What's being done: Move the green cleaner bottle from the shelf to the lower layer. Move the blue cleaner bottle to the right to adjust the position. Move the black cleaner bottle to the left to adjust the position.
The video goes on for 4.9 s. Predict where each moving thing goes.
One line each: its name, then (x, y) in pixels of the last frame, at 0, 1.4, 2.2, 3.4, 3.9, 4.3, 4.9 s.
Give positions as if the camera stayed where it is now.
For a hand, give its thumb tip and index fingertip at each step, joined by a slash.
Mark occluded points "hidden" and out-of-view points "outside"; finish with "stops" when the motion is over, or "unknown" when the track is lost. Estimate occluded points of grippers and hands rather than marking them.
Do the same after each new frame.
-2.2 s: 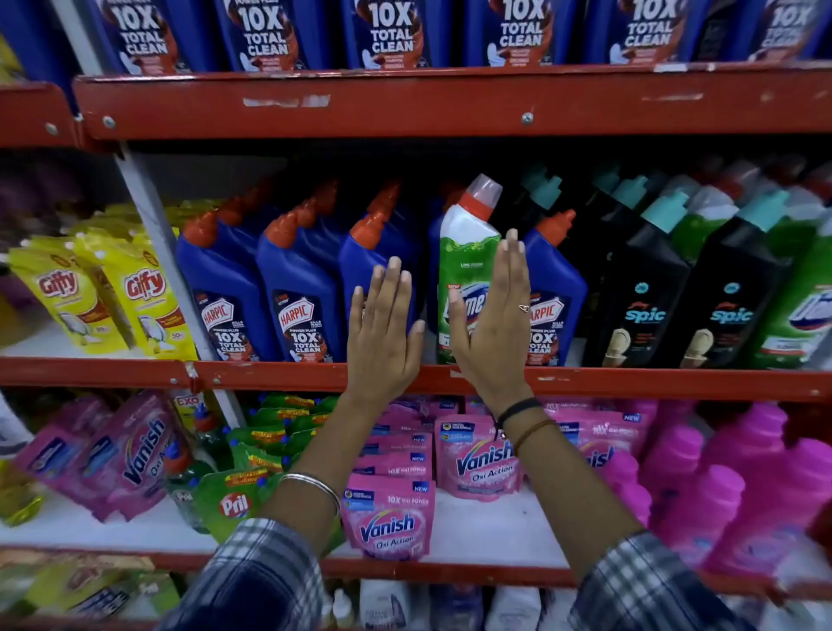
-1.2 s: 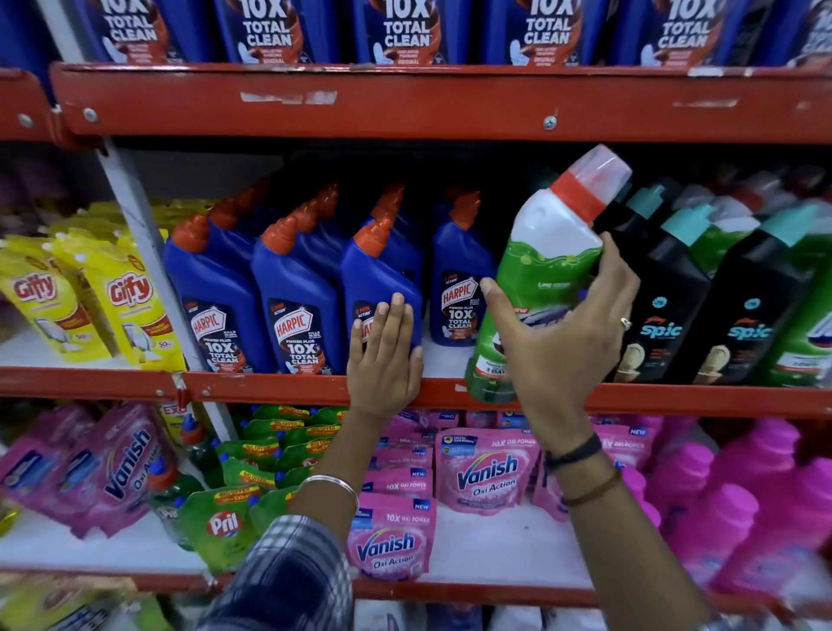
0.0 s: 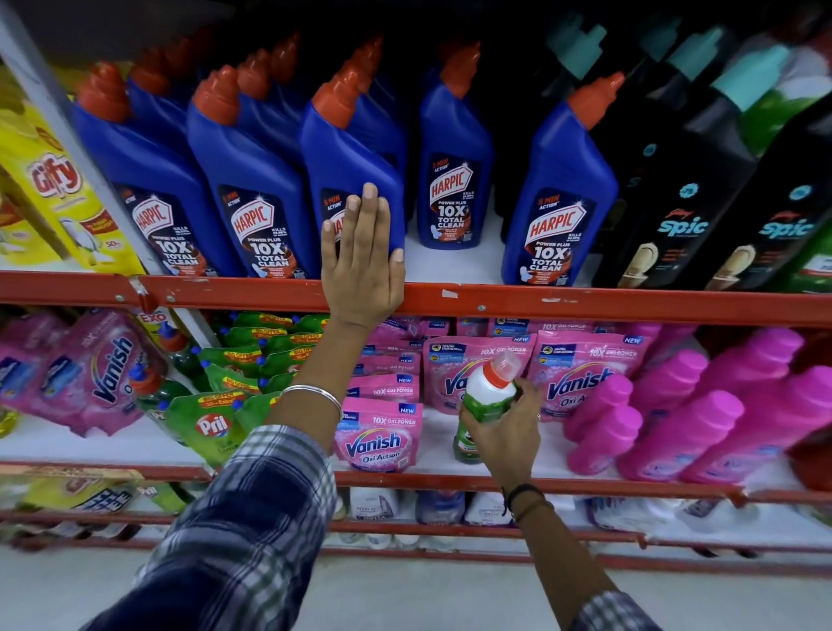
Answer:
blue Harpic bottle with orange cap: (560, 193) (517, 181) (457, 194) (463, 197) stops
black Spic bottle with teal cap: (784, 198) (784, 198) (784, 198) (797, 194) outside (634, 162) (573, 186)
right hand: (458, 407)/(510, 380) (458, 225)/(562, 197) (409, 234)/(511, 204) (715, 230)/outside (754, 221)/outside (554, 198)/(672, 166) (516, 210)/(624, 188)

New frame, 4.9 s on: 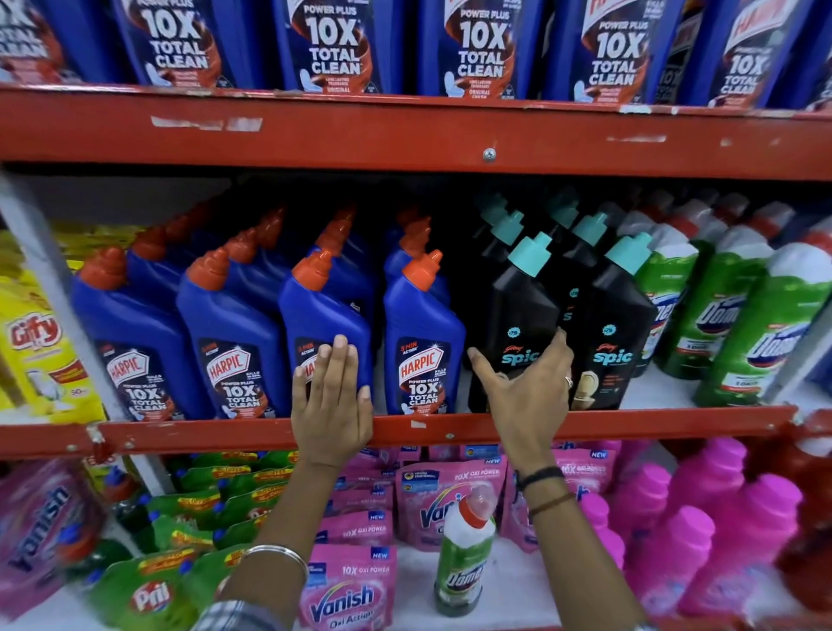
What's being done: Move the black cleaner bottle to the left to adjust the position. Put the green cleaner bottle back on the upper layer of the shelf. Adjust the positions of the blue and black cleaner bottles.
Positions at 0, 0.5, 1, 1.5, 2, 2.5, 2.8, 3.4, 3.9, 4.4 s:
green and white Domex bottle: (464, 552) (464, 552) (464, 552) (467, 544) (542, 489) (722, 337) (724, 295) (703, 313) (704, 314) (728, 323)
left hand: (361, 382)/(345, 342) (361, 382)/(346, 342) (360, 382)/(346, 345) (357, 378)/(338, 341) (359, 379)/(341, 340) (359, 380)/(340, 341) (359, 381)/(341, 343) (360, 382)/(340, 342) (359, 381)/(341, 341) (377, 340)/(364, 302)
right hand: (471, 347)/(559, 326) (471, 354)/(556, 330) (446, 549)/(505, 510) (435, 579)/(479, 555) (500, 526)/(552, 495) (658, 367)/(724, 364) (671, 322)/(744, 310) (661, 338)/(726, 319) (663, 337)/(719, 321) (609, 294)/(636, 272)

